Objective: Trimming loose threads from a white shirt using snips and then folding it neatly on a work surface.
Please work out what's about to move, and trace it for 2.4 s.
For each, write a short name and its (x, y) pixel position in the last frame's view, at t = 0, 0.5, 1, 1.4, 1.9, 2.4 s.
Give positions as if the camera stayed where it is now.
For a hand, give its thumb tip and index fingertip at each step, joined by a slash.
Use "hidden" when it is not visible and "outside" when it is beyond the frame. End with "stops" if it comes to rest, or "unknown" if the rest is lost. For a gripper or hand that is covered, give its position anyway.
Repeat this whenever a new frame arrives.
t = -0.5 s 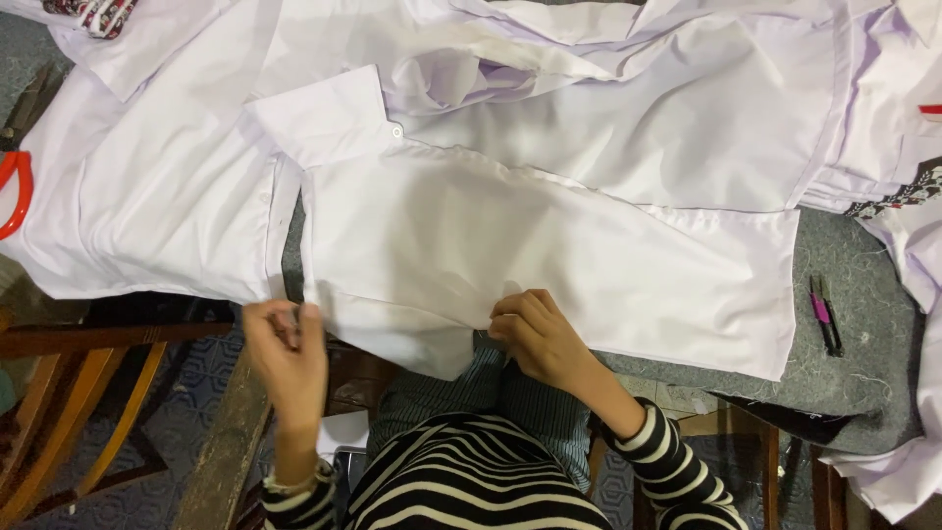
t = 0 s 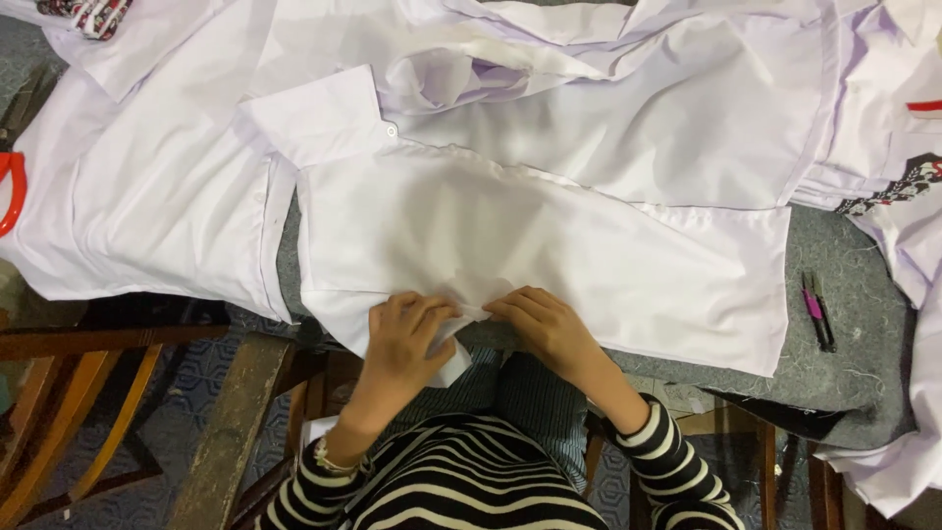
white collared shirt: (512, 247) (515, 240) (519, 229) (520, 223) stops
left hand: (447, 333)/(454, 317) (491, 276)/(485, 261) (498, 273)/(500, 258) (506, 272)/(503, 259) (509, 264)/(503, 257) (507, 261)/(501, 254)
right hand: (497, 315)/(486, 309) (522, 272)/(515, 261) (535, 275)/(527, 258) (517, 267)/(513, 258) (519, 251)/(518, 250) (521, 252)/(517, 240)

